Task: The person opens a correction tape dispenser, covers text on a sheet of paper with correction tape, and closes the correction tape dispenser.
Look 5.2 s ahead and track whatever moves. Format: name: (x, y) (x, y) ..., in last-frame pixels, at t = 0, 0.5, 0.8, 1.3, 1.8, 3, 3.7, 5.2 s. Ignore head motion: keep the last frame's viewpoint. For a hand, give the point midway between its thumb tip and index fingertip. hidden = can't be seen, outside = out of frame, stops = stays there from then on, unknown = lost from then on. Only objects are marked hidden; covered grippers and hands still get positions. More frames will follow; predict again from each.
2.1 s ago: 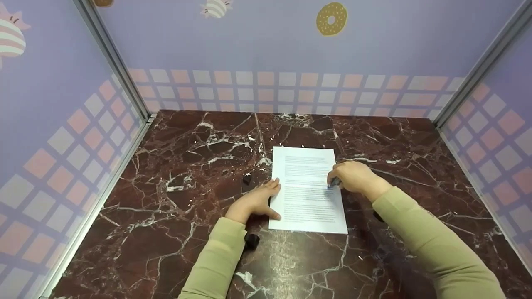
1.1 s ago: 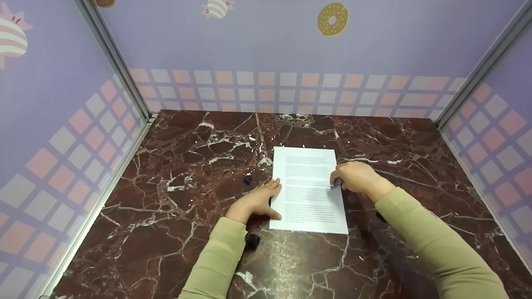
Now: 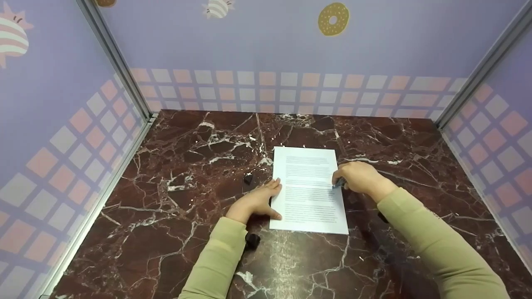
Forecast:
blue correction tape dispenser: (340, 183) (340, 183) (340, 184) (345, 184) (351, 179) (319, 179) (313, 185) (313, 185)
right hand: (338, 181) (338, 182) (336, 181) (340, 181) (342, 175) (309, 177) (303, 182) (303, 182)

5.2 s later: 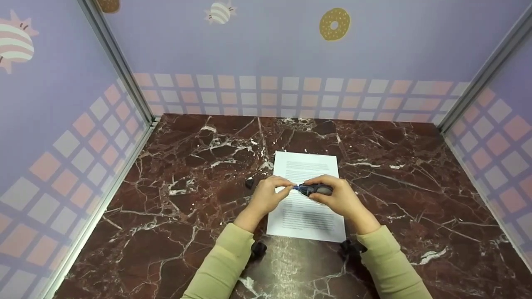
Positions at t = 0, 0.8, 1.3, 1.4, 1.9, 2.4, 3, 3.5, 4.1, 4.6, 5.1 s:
blue correction tape dispenser: (314, 189) (314, 190) (311, 190) (309, 190) (299, 189) (297, 189) (295, 190) (294, 190) (296, 189) stops
left hand: (291, 183) (289, 180) (281, 189) (280, 191) (280, 196) (280, 198) unknown
right hand: (304, 187) (304, 187) (301, 189) (300, 188) (292, 187) (290, 188) (289, 188) (290, 189) (292, 189) stops

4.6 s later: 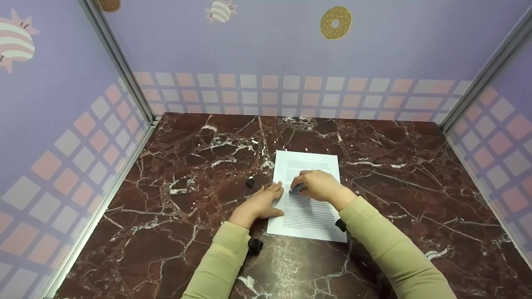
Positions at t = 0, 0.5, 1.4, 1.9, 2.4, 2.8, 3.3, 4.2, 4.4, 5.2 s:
blue correction tape dispenser: (298, 189) (301, 189) (305, 189) (306, 189) (308, 189) (310, 189) (312, 189) (316, 189) stops
right hand: (294, 189) (297, 188) (300, 189) (302, 189) (304, 189) (305, 189) (308, 190) (312, 190) stops

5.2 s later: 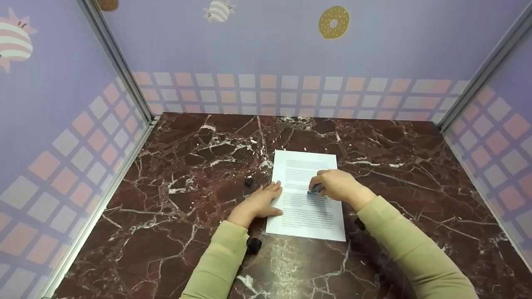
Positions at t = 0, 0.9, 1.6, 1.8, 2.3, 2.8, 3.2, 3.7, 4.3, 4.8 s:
blue correction tape dispenser: (317, 189) (319, 188) (321, 189) (322, 189) (323, 189) (326, 190) (328, 189) (330, 189) stops
right hand: (313, 189) (315, 189) (317, 189) (318, 190) (320, 190) (323, 190) (323, 191) (326, 191) stops

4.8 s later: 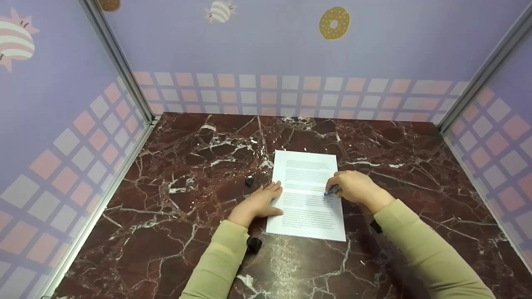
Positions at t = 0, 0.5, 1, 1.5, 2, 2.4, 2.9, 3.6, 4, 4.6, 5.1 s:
blue correction tape dispenser: (333, 190) (334, 190) (336, 190) (338, 190) (339, 190) (340, 191) (342, 191) (343, 191) (346, 192) (355, 193) (355, 190)
right hand: (330, 191) (331, 191) (332, 191) (334, 191) (335, 191) (337, 191) (338, 191) (340, 191) (341, 192) (347, 192) (345, 187)

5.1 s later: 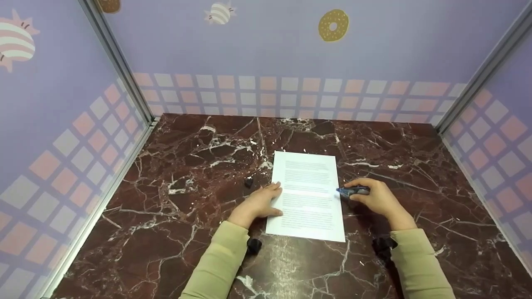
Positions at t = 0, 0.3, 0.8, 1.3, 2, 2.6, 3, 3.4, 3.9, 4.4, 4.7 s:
blue correction tape dispenser: (354, 191) (348, 189) (340, 184) (333, 184) (319, 193) (308, 201) (311, 199) (317, 196) stops
small dark dispenser cap: (248, 183) (248, 183) (248, 183) (248, 183) (249, 183) (250, 184) (262, 181) (280, 181) (286, 186) (294, 190) (295, 192)
left hand: (279, 197) (279, 198) (277, 189) (258, 172) (250, 177) (251, 181) (265, 178) (283, 179) (292, 183) (297, 189) (298, 191)
right hand: (344, 188) (339, 186) (330, 180) (324, 178) (310, 186) (298, 194) (302, 190) (306, 186) (308, 187) (306, 189) (306, 191)

